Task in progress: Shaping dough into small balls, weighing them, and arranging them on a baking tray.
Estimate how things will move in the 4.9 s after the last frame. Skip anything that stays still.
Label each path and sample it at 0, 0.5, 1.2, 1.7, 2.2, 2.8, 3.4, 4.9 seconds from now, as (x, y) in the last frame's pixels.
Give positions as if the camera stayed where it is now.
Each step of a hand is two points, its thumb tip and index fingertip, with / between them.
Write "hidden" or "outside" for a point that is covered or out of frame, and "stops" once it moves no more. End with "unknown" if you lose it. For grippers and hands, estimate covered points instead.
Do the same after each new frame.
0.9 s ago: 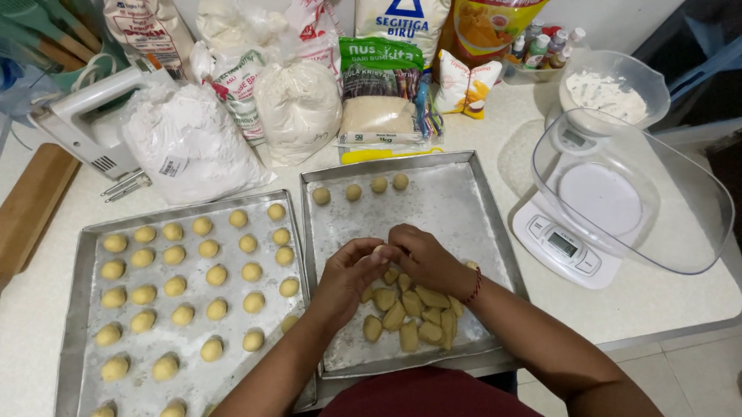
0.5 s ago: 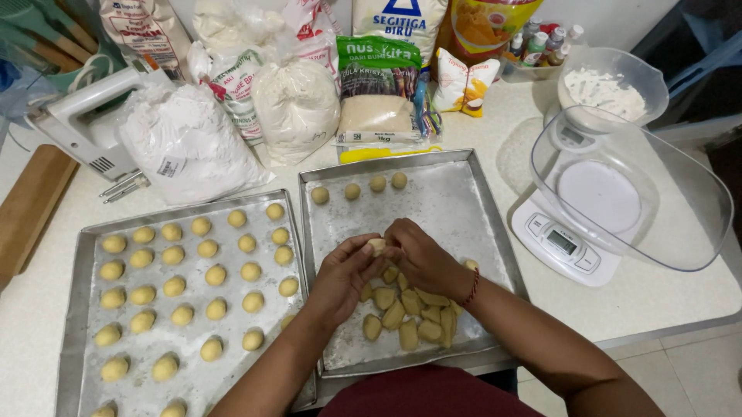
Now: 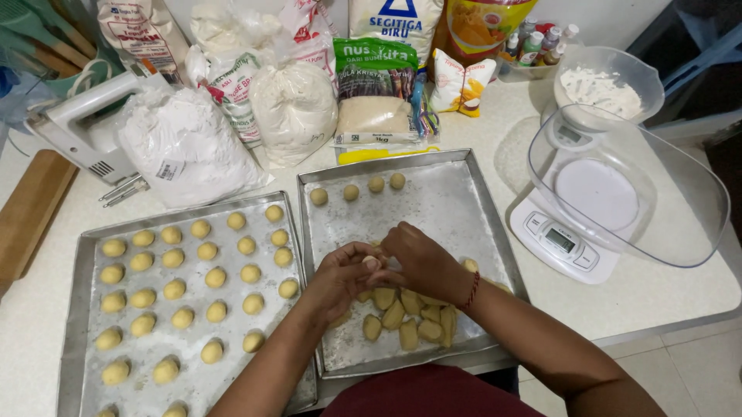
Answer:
left hand: (378, 262)/(378, 252) (378, 264)/(388, 259) (384, 262)/(387, 270) (374, 260)/(389, 274) (367, 244)/(378, 264) (363, 246)/(378, 229) (372, 248)/(379, 238) (372, 251)/(369, 234)
right hand: (369, 275)/(388, 260) (372, 280)/(383, 274) (369, 280)/(381, 264) (379, 272)/(385, 274) (392, 229)/(409, 253) (384, 240)/(382, 244) (391, 240)/(377, 241) (372, 253)/(370, 248)

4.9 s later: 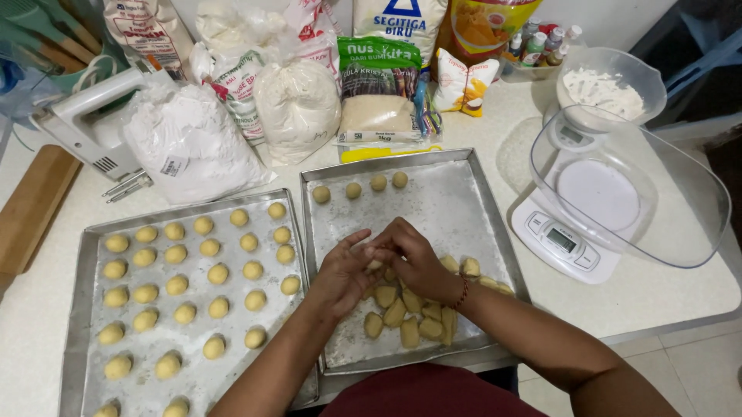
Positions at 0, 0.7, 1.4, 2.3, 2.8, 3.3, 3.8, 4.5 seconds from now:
left hand: (373, 250)/(370, 232) (357, 233)/(368, 238) (323, 195)/(389, 185) (327, 197)/(397, 197) (332, 281)/(337, 193) (325, 196)/(389, 185) (308, 185)/(352, 191) (322, 194)/(385, 188)
right hand: (373, 251)/(371, 246) (400, 216)/(383, 213) (374, 247)/(365, 238) (359, 220)/(352, 176) (355, 227)/(352, 181) (350, 216)/(348, 168) (351, 240)/(336, 199) (362, 240)/(357, 190)

